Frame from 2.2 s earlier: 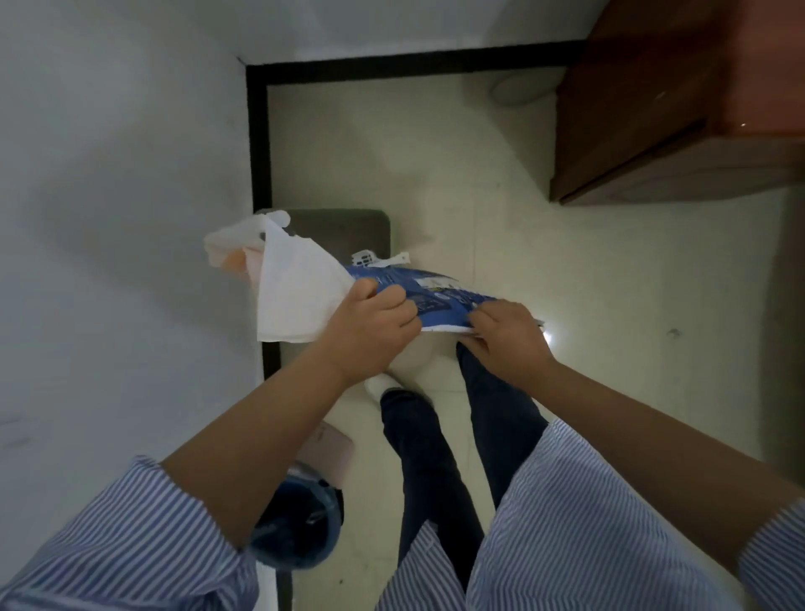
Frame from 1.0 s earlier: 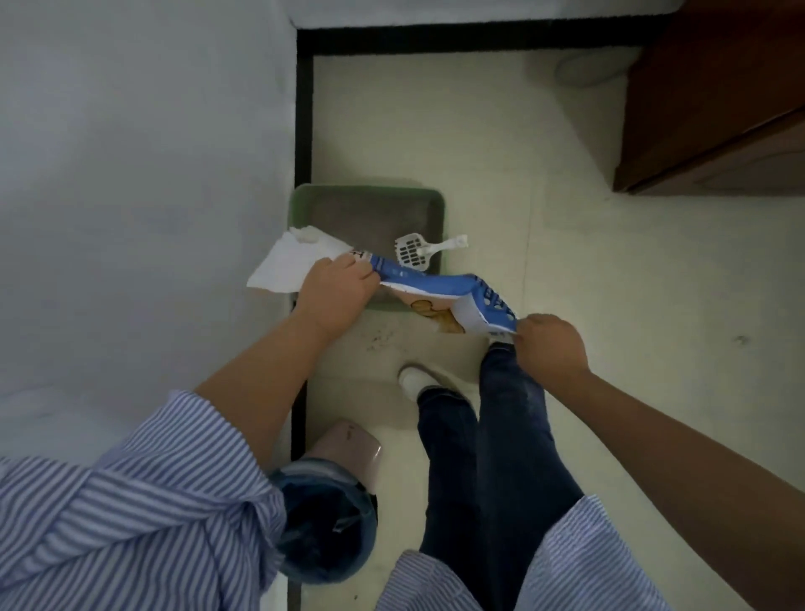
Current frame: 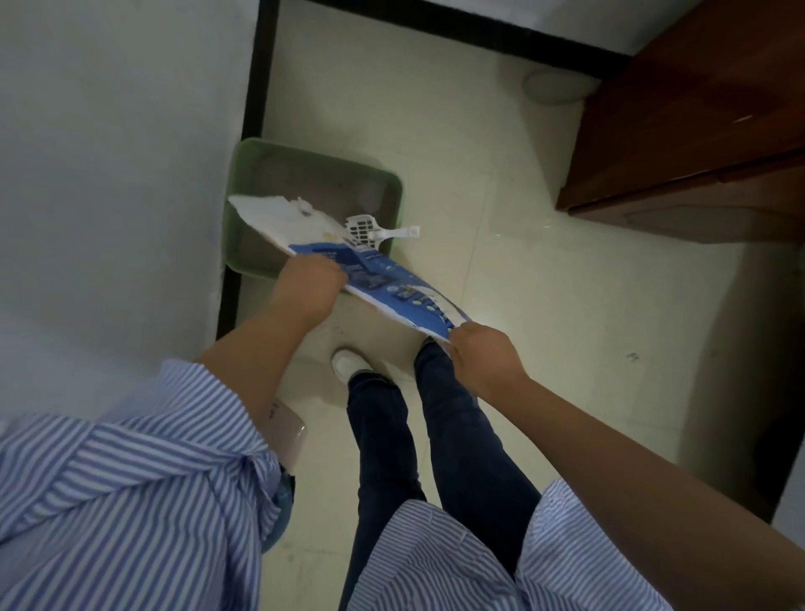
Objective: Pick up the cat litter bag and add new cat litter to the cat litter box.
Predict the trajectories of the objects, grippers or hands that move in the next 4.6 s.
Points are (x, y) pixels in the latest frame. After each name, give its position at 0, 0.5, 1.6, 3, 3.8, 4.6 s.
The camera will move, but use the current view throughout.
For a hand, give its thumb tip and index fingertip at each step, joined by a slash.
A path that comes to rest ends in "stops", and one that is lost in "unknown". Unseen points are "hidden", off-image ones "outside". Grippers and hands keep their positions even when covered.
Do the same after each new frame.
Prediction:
blue and white cat litter bag: (352, 267) (351, 264) (380, 294) (352, 254) (345, 306) (325, 292)
left hand: (327, 278)/(335, 273) (317, 278)/(327, 268) (343, 306)/(355, 298) (316, 265)/(328, 253) (312, 312)/(324, 304) (300, 282)/(285, 276)
right hand: (452, 336)/(449, 338) (443, 329)/(438, 330) (463, 371)/(464, 373) (413, 339)/(417, 352) (415, 391)/(419, 384) (413, 396)/(413, 395)

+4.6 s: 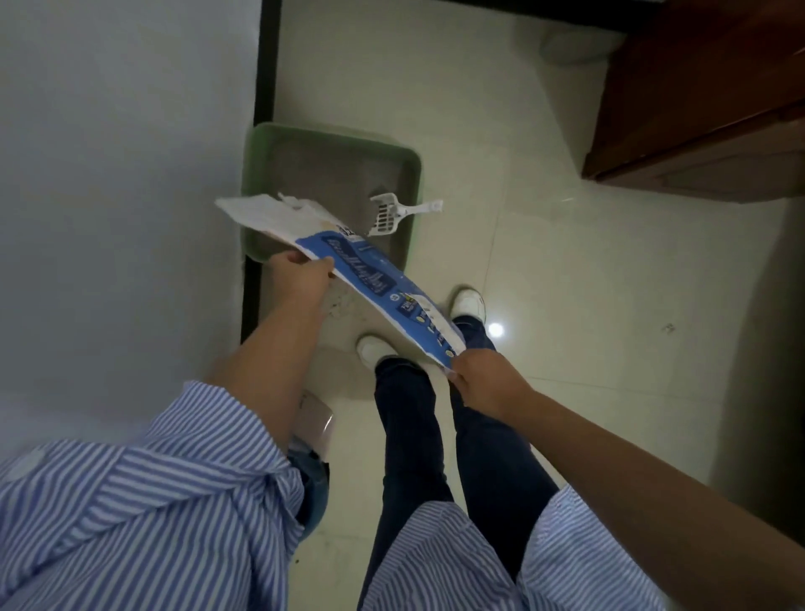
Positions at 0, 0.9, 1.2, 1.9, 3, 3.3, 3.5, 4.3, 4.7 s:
blue and white cat litter bag: (355, 267) (285, 343) (281, 403) (360, 583) outside outside outside outside outside
left hand: (329, 258)/(312, 254) (262, 363)/(264, 350) (278, 447)/(282, 434) (341, 555)/(350, 520) outside outside outside outside outside
right hand: (453, 371)/(451, 371) (338, 241)/(342, 226) (288, 286)/(288, 287) (346, 469)/(346, 458) outside outside outside outside outside

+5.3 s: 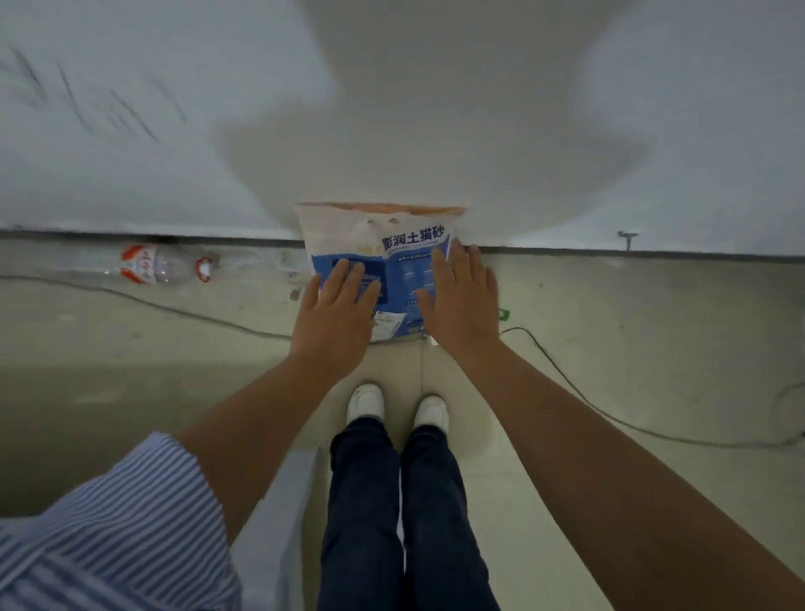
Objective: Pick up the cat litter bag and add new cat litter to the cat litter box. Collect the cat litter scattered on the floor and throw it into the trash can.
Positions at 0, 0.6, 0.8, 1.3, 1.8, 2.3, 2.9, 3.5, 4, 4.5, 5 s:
blue and white cat litter bag: (392, 271) outside hidden hidden hidden hidden hidden hidden hidden hidden hidden
left hand: (374, 309)/(373, 266) outside outside outside outside outside outside outside outside outside outside
right hand: (423, 283)/(439, 239) outside outside outside outside outside outside outside outside outside outside

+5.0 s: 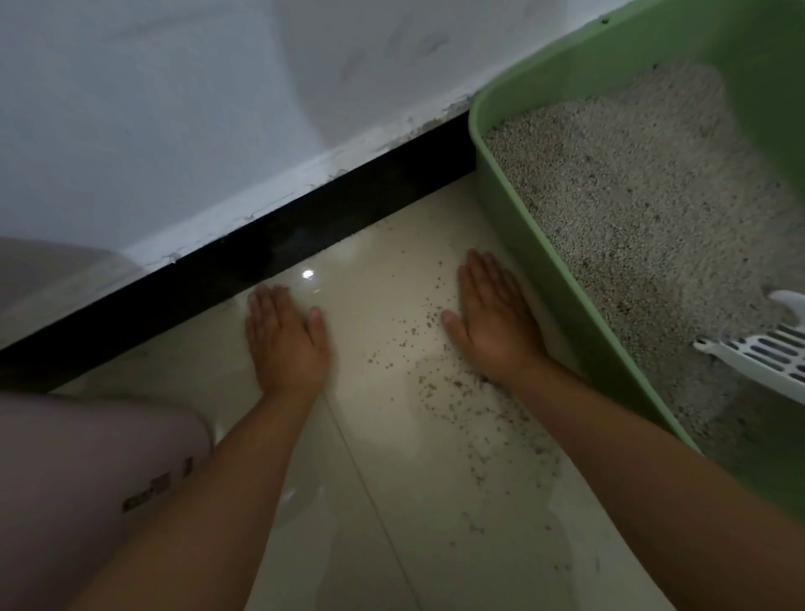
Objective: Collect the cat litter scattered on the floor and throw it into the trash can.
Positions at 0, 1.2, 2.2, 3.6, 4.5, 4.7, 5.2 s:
handful of gray cat litter granules: (453, 384) (547, 463) (498, 422) (614, 569) outside (612, 608) outside
left hand: (314, 313)/(276, 287) (532, 346)/(540, 303) (478, 301)/(466, 251) (493, 392)/(484, 337) (514, 436)/(497, 370) (456, 382)/(423, 316) (514, 469)/(490, 413)
right hand: (442, 308)/(459, 254) (535, 416)/(568, 363) (493, 406)/(501, 359) (577, 502)/(575, 438) (584, 473)/(601, 428) (532, 457)/(543, 377) (568, 505)/(578, 446)

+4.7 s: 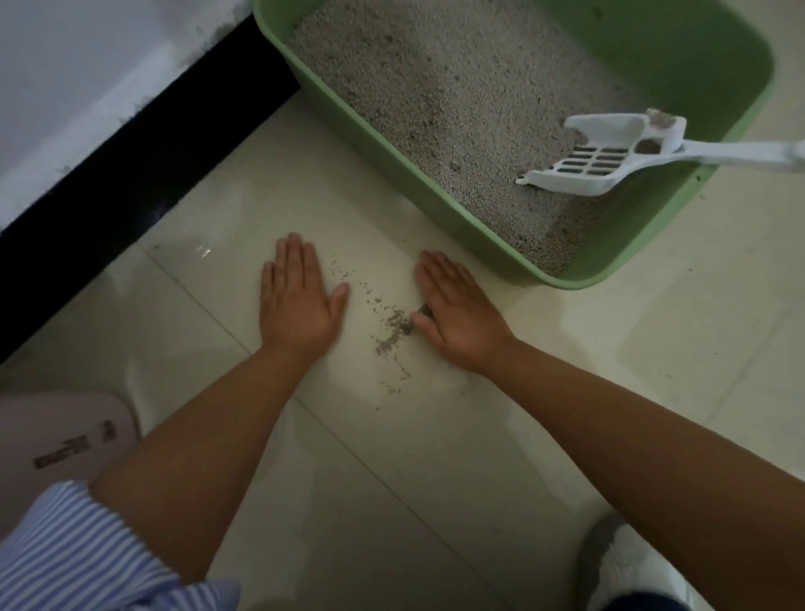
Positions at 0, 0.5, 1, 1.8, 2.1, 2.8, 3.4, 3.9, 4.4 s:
handful of gray cat litter granules: (398, 325) (420, 327) (429, 336) (428, 332) (429, 332) (436, 337) (438, 327) (326, 342) (314, 458)
left hand: (343, 280)/(301, 236) (412, 335)/(391, 304) (437, 305)/(411, 265) (426, 380)/(419, 312) (442, 344)/(440, 288) (435, 329)/(425, 323) (426, 310)/(418, 313) (337, 314)/(335, 327) (324, 428)/(324, 449)
right hand: (413, 312)/(418, 255) (450, 339)/(460, 300) (471, 330)/(486, 294) (474, 330)/(484, 303) (473, 329)/(483, 304) (475, 330)/(483, 304) (496, 350)/(481, 307) (434, 336)/(443, 317) (406, 397)/(389, 376)

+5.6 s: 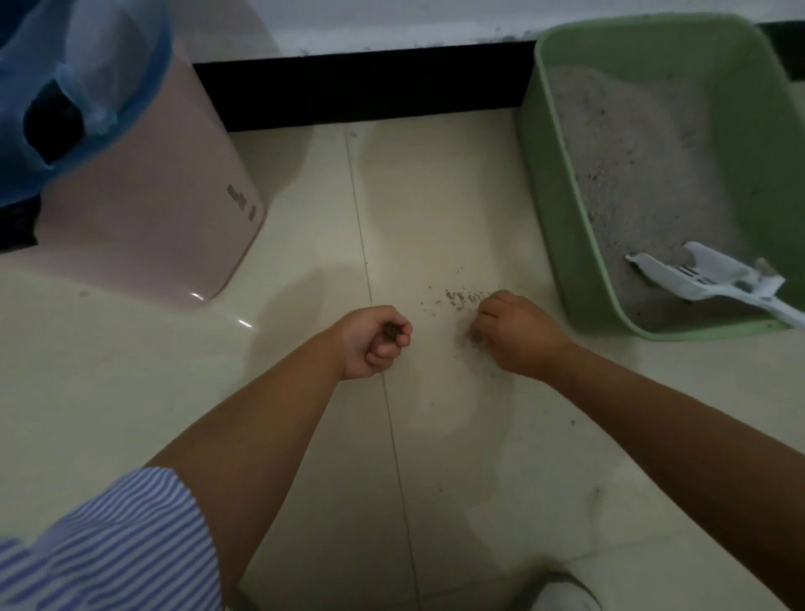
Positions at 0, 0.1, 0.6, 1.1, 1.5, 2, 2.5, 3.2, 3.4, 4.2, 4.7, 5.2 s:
handful of gray cat litter granules: (391, 333) (398, 329) (383, 339) (382, 339) (381, 339) (387, 342) (384, 349) (378, 347) stops
left hand: (403, 325)/(405, 332) (412, 322)/(421, 331) (390, 319)/(409, 332) (390, 316)/(408, 331) (385, 314)/(409, 329) (368, 309)/(407, 331) (378, 321)/(406, 337) stops
right hand: (493, 343)/(493, 344) (506, 339)/(505, 334) (439, 328)/(446, 331) (464, 347)/(484, 306) (472, 344)/(468, 341) (446, 323)/(437, 326) (464, 308)/(461, 305) (470, 323)/(474, 303) (455, 313)/(462, 278) (468, 319)/(474, 324) (474, 329)/(472, 334) (463, 354)/(471, 355)

